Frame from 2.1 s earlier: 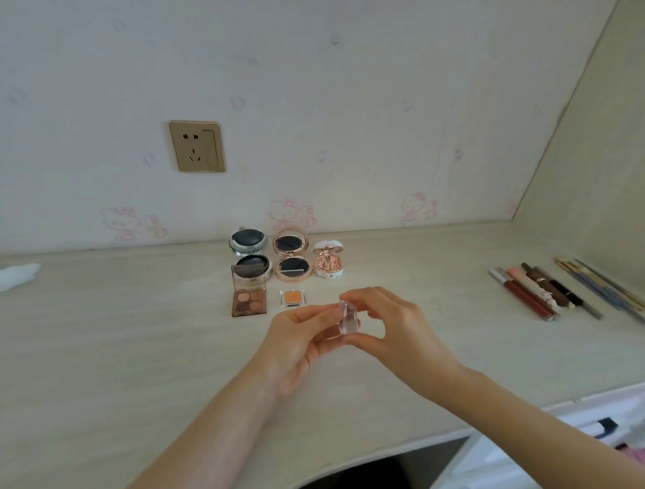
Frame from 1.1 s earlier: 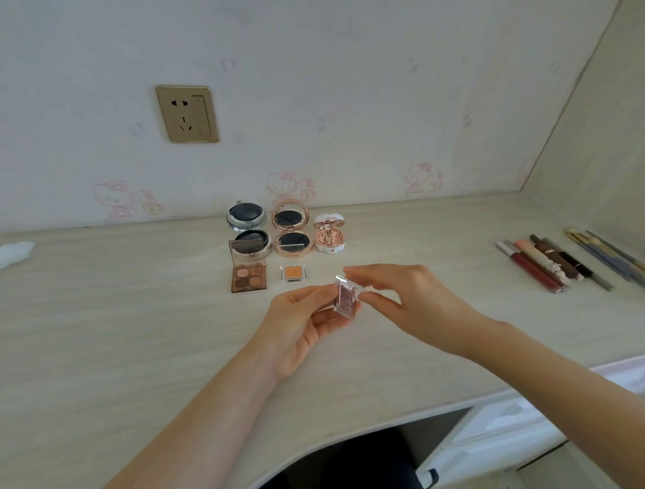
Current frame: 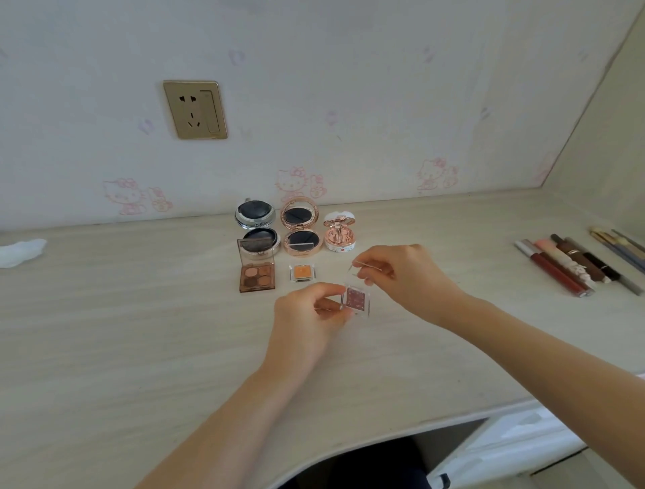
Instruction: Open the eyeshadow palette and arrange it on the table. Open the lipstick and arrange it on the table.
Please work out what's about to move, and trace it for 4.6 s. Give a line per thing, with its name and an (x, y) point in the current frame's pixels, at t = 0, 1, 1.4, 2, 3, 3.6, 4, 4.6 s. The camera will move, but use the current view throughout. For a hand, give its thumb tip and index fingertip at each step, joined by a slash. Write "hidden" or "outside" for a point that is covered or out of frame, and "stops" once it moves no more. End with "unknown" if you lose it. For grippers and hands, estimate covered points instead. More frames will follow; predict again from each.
mauve single eyeshadow in clear case: (356, 298) (349, 272) (349, 269) hidden (345, 268) stops
brown and rose-gold lipstick: (566, 247) (566, 247) (566, 247) (566, 247) (566, 247) (569, 253) (572, 256) (575, 226)
brown lipstick cap: (588, 266) (588, 266) (588, 266) (588, 266) (588, 266) (589, 264) (586, 265) (602, 238)
left hand: (350, 311)/(347, 288) (339, 288)/(334, 291) (338, 280)/(332, 283) (368, 281)/(368, 283) (544, 240)/(539, 238) (561, 242)/(569, 245) (574, 246)/(570, 238) (585, 221)/(572, 213)
right hand: (364, 269)/(355, 266) (345, 246)/(337, 244) (342, 241)/(337, 240) (417, 253)/(408, 244) (630, 272)/(612, 269) (599, 272)/(596, 266) (591, 273)/(595, 268) (612, 253)/(611, 239)

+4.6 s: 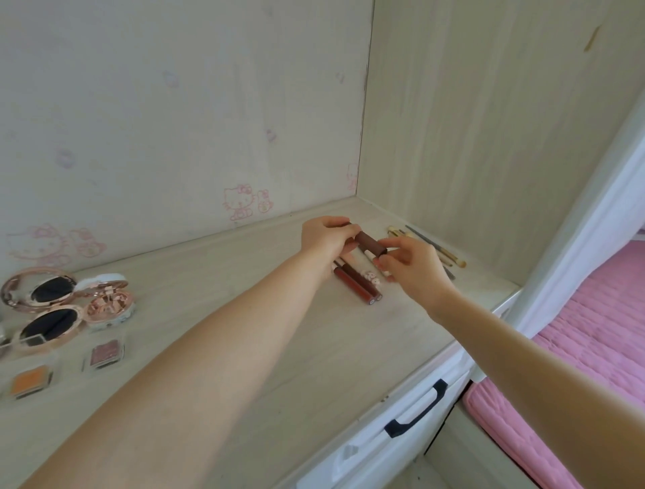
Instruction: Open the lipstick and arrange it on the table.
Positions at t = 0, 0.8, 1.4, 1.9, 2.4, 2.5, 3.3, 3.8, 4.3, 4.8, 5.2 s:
brown and rose-gold lipstick: (357, 235) (165, 332) outside outside outside outside outside outside outside (149, 290) (165, 269)
brown lipstick cap: (372, 245) (184, 332) outside outside outside outside (30, 388) outside (64, 396) (190, 290) (193, 280)
left hand: (360, 230)/(351, 224) (146, 316)/(144, 342) outside outside outside outside outside outside outside (161, 294)/(155, 298) (179, 282)/(162, 287)
right hand: (382, 257)/(376, 245) (217, 316)/(203, 318) (30, 424)/outside outside outside outside (44, 382)/(34, 379) outside/(2, 420) (66, 394)/(60, 379) (198, 294)/(191, 277) (200, 284)/(189, 274)

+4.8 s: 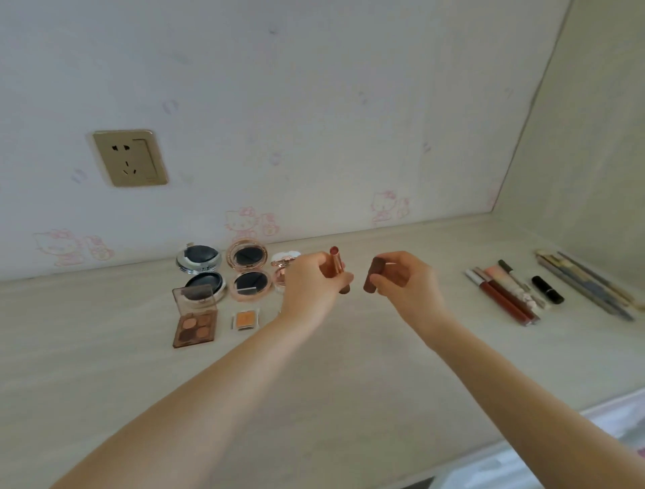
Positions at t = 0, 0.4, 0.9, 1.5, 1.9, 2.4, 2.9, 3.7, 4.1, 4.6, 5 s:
brown and rose-gold lipstick: (339, 269) (337, 255) (331, 250) (334, 253) (329, 247) (329, 250) stops
brown lipstick cap: (374, 275) (361, 268) (350, 263) (344, 256) stops
black lipstick: (555, 297) (555, 297) (555, 297) (555, 297) (555, 297) (555, 297) (555, 297) (555, 297) (554, 295) (569, 285) (548, 272)
black lipstick cap: (541, 284) (541, 284) (541, 284) (541, 284) (541, 284) (541, 284) (541, 284) (541, 284) (546, 286) (556, 271) (530, 255)
left hand: (349, 274)/(344, 276) (345, 268)/(335, 269) (334, 263)/(329, 260) (331, 259)/(329, 258) (331, 255)/(324, 254) (326, 268)/(325, 252) (345, 289)/(337, 259) (526, 290)/(526, 281) (526, 285)/(543, 272) (548, 274)/(552, 253) (531, 258)/(516, 246)
right hand: (375, 280)/(374, 265) (362, 272)/(357, 262) (352, 270)/(348, 254) (345, 266)/(342, 257) (346, 264)/(343, 256) (348, 266)/(344, 251) (372, 284)/(373, 259) (579, 310)/(570, 289) (558, 293)/(564, 287) (574, 292)/(569, 278) (552, 278)/(558, 267)

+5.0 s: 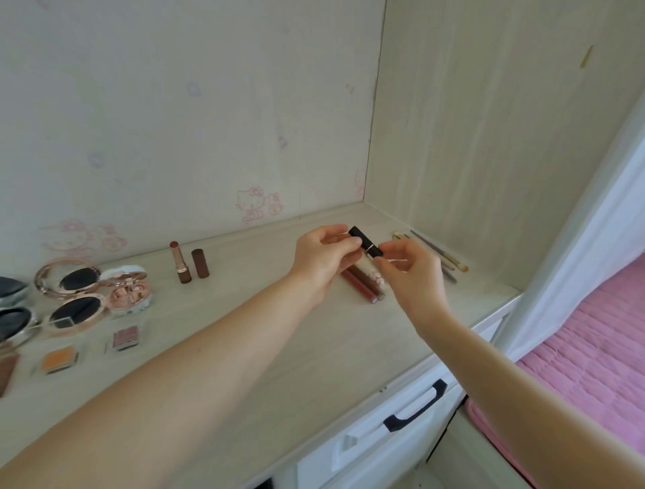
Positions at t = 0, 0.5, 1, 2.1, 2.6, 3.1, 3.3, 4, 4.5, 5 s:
black lipstick: (375, 252) (240, 305) (109, 381) hidden (67, 401) (53, 385) (77, 373) (194, 290) (184, 282) (183, 274)
black lipstick cap: (360, 238) (233, 277) (141, 366) (100, 404) (105, 392) (122, 382) (139, 368) (216, 294) (205, 288) (203, 278)
left hand: (359, 242)/(351, 232) (240, 294)/(243, 284) (130, 381)/(136, 354) (94, 413)/(86, 412) (66, 407)/(66, 408) (67, 386)/(73, 387) (85, 379)/(81, 375) (196, 292)/(192, 296) (186, 291)/(185, 288) (180, 282)/(182, 279)
right hand: (378, 257)/(380, 247) (256, 303)/(256, 296) (148, 369)/(142, 344) (109, 407)/(105, 393) (123, 399)/(109, 368) (133, 388)/(116, 372) (146, 370)/(130, 357) (219, 297)/(215, 289) (208, 292)/(205, 282) (206, 286)/(204, 275)

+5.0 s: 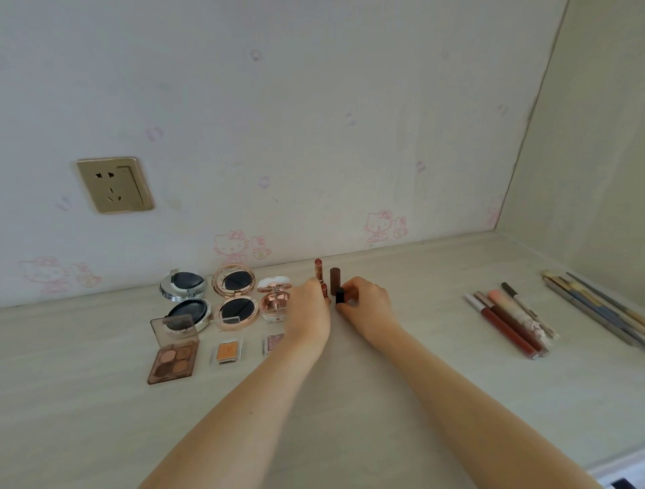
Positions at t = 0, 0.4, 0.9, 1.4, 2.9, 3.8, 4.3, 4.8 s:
pink lip gloss with white bunny cap: (519, 315) (519, 315) (519, 315) (519, 315) (513, 295) (333, 340) (233, 397) (217, 392)
left hand: (322, 298)/(322, 295) (325, 297)/(320, 292) (313, 306)/(315, 292) (419, 348)/(422, 339) (497, 272)/(493, 263) (325, 356)/(318, 332) (214, 417)/(209, 389) (193, 412)/(199, 391)
right hand: (341, 304)/(339, 293) (342, 304)/(339, 293) (368, 322)/(366, 299) (498, 369)/(491, 343) (541, 304)/(537, 302) (364, 334)/(348, 336) (243, 388)/(237, 407) (226, 399)/(218, 381)

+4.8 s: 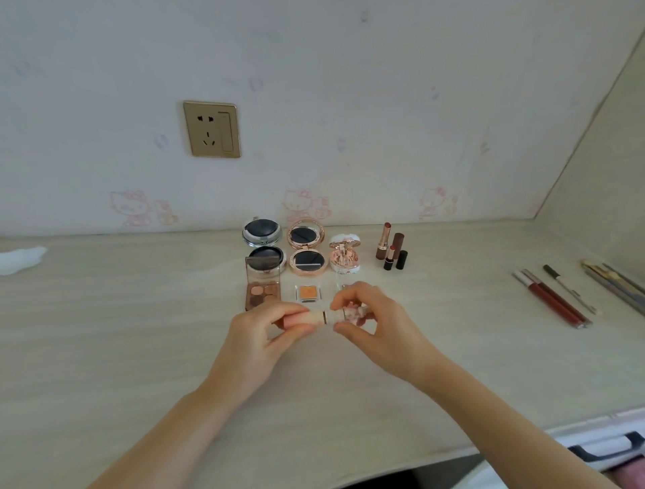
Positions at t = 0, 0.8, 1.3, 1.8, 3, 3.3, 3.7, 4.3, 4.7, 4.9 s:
left hand: (314, 328)/(312, 314) (317, 329)/(313, 319) (314, 325)/(313, 320) (310, 323)/(311, 315) (318, 331)/(315, 328) (314, 324)/(313, 320) (308, 320)/(309, 321) (309, 320)/(311, 319) stops
right hand: (332, 323)/(331, 308) (338, 326)/(344, 313) (333, 328)/(336, 320) (336, 320)/(337, 321) (336, 338)/(333, 318) (334, 326)/(337, 296) (335, 333)/(337, 291) (330, 333)/(342, 289) (335, 324)/(342, 303) (339, 323)/(346, 296)

